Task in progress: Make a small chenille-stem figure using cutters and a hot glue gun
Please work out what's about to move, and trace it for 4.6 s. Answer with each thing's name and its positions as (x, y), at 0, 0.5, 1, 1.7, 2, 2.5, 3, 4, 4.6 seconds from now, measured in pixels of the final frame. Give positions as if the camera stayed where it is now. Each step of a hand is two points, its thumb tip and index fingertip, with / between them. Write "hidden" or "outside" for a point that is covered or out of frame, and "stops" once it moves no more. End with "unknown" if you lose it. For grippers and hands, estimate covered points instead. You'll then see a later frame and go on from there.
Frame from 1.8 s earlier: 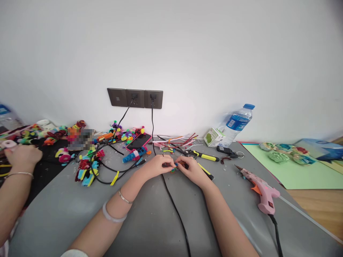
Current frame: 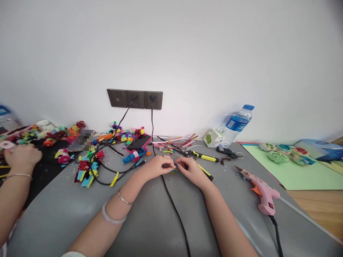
small green and orange chenille-stem figure: (175, 168) (175, 168) (175, 168) (175, 168) (175, 167) (175, 168) (178, 161) (176, 156) (175, 154)
left hand: (173, 168)/(175, 170) (173, 169)/(175, 170) (173, 168)/(175, 170) (173, 168)/(175, 170) (173, 168)/(175, 170) (172, 168)/(175, 169) (174, 161)/(173, 159) (173, 157)/(169, 156) (172, 153)/(168, 155)
right hand: (178, 164)/(176, 167) (178, 165)/(176, 167) (178, 164)/(176, 167) (178, 164)/(176, 167) (178, 164)/(176, 167) (178, 164)/(175, 166) (188, 153)/(186, 152) (186, 157)/(184, 157) (181, 160)/(184, 159)

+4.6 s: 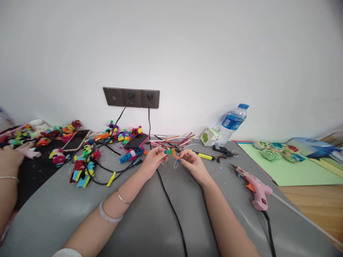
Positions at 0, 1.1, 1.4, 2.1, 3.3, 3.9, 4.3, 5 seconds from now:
small green and orange chenille-stem figure: (172, 153) (174, 164) (174, 164) (173, 156) (175, 157) (177, 159) (176, 161) (175, 164)
left hand: (169, 151)/(165, 154) (170, 164)/(171, 165) (171, 164)/(173, 166) (170, 157)/(171, 159) (175, 159)/(171, 158) (175, 158)/(171, 162) (173, 159)/(173, 154) (172, 161)/(174, 159)
right hand: (178, 159)/(180, 158) (179, 158)/(179, 158) (178, 158)/(178, 159) (177, 157)/(177, 158) (178, 157)/(175, 159) (179, 156)/(176, 163) (176, 158)/(176, 164) (175, 161)/(175, 166)

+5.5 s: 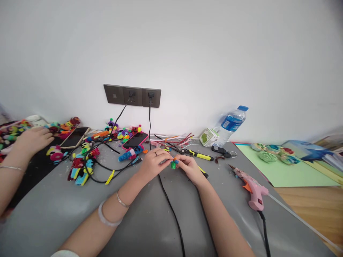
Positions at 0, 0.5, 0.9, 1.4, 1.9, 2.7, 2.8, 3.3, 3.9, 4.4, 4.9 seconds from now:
small green and orange chenille-stem figure: (174, 163) (176, 157) (174, 157) (174, 157) (173, 158) (171, 158) (171, 159) (171, 160) (172, 159) (172, 158) (170, 156)
left hand: (171, 160)/(174, 160) (173, 162)/(175, 153) (171, 161)/(175, 154) (171, 161)/(177, 156) (170, 160)/(175, 157) (170, 161)/(174, 159) (170, 161)/(173, 159) (171, 163)/(174, 160) (171, 162)/(176, 160) (169, 161)/(174, 159) (169, 159)/(171, 156)
right hand: (175, 160)/(174, 165) (178, 155)/(178, 161) (176, 156)/(175, 160) (176, 157)/(174, 162) (175, 159)/(174, 155) (176, 158)/(176, 158) (176, 158)/(175, 159) (177, 158)/(178, 160) (177, 157)/(178, 160) (181, 154)/(180, 153) (257, 186)/(262, 194)

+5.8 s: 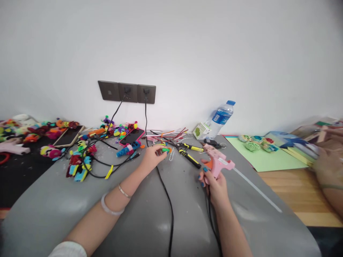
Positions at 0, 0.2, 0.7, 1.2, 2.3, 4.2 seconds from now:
pink hot glue gun: (217, 160) (203, 163) (194, 164) (193, 164) (192, 165) hidden
right hand: (204, 167)/(201, 166) (192, 171)/(188, 168) (193, 172)/(184, 174) (191, 172)/(184, 175) (188, 173)/(188, 185) unknown

